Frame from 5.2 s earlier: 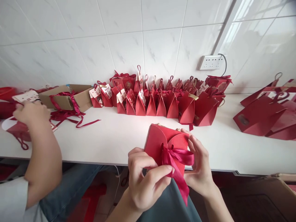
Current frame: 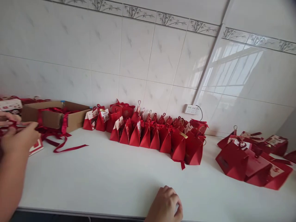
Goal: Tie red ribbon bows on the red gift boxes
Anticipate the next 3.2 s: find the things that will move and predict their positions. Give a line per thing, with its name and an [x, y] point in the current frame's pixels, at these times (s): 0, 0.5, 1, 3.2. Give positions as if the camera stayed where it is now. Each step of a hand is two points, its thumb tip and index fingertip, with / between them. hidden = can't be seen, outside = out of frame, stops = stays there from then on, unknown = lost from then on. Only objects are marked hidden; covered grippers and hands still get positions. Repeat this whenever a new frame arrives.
red tapered gift box with white flap: [117, 130] [117, 130] [116, 129] [224, 158]
left hand: [177, 208]/[180, 209] [138, 164]/[140, 156] [118, 136]/[110, 133] [125, 138]/[122, 135]

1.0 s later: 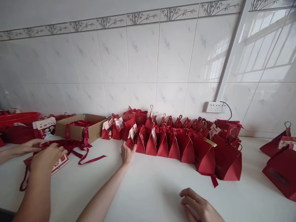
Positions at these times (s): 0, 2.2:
red tapered gift box with white flap: [131, 138] [285, 177]
left hand: [134, 145]/[126, 142] [141, 146]/[138, 143]

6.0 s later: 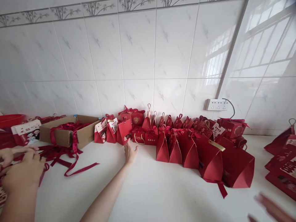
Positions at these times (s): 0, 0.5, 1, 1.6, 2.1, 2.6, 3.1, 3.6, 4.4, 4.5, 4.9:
square red gift box with gold emblem: [138, 136] [137, 134] [150, 172] outside outside outside outside outside outside stops
red satin ribbon: hidden [136, 130] [144, 162] [190, 205] [193, 202] [185, 210] [187, 221] outside outside stops
left hand: [135, 146]/[131, 138] [141, 138]/[136, 132] [145, 183]/[133, 159] outside [179, 216]/outside outside [105, 195]/[97, 208] [152, 219]/[149, 216] outside outside outside

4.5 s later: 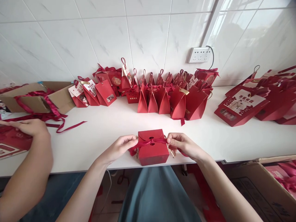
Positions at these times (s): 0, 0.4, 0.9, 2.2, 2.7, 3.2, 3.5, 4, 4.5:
square red gift box with gold emblem: [153, 147] [153, 148] [152, 151] [152, 152] [152, 151] [153, 153] [153, 152] [152, 152] [147, 152]
red satin ribbon: [152, 141] [152, 142] [147, 141] [149, 137] [150, 137] [151, 139] [153, 139] [151, 139] [144, 140]
left hand: [139, 140]/[131, 149] [138, 142]/[130, 150] [142, 141]/[138, 149] [151, 129]/[149, 131] [148, 140]/[149, 142] [151, 137]/[154, 145] [149, 135]/[153, 145] [149, 137]/[148, 153] [139, 137]/[142, 150]
right hand: [166, 139]/[171, 146] [168, 141]/[174, 149] [152, 137]/[149, 141] [152, 136]/[149, 140] [153, 136]/[157, 135] [153, 135]/[155, 138] [157, 139]/[156, 142] [155, 141]/[154, 143] [150, 140]/[149, 144]

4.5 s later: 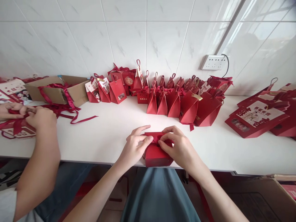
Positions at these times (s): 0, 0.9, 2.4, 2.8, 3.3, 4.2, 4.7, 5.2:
square red gift box with gold emblem: [158, 151] [159, 150] [158, 152] [158, 152] [158, 152] [152, 154] stops
red satin ribbon: [156, 139] [157, 143] [157, 145] [158, 146] [156, 145] [151, 147] stops
left hand: [152, 136]/[153, 149] [152, 141]/[150, 148] [148, 140]/[147, 147] [149, 143]/[149, 148] [148, 143]/[146, 150] [144, 146]/[142, 153] stops
right hand: [161, 141]/[160, 144] [163, 142]/[165, 145] [167, 140]/[166, 146] [167, 147]/[167, 149] [166, 139]/[165, 149] [161, 149]/[160, 151] [162, 149]/[159, 151] [162, 144]/[164, 150]

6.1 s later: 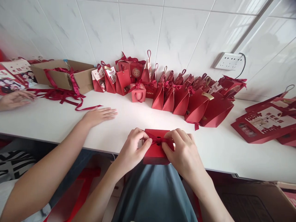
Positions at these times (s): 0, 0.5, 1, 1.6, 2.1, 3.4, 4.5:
red satin ribbon: [158, 140] [158, 140] [158, 140] [159, 144] [159, 144] [159, 143] [160, 146]
left hand: [149, 138]/[148, 144] [150, 138]/[148, 145] [149, 138]/[148, 145] [150, 139]/[148, 146] [150, 139]/[148, 147] [151, 140]/[147, 149] [151, 140]/[143, 148]
right hand: [168, 140]/[166, 142] [172, 141]/[166, 138] [171, 142]/[163, 137] [166, 149]/[161, 142] [166, 150]/[164, 145] [178, 140]/[179, 148] [174, 141]/[173, 151]

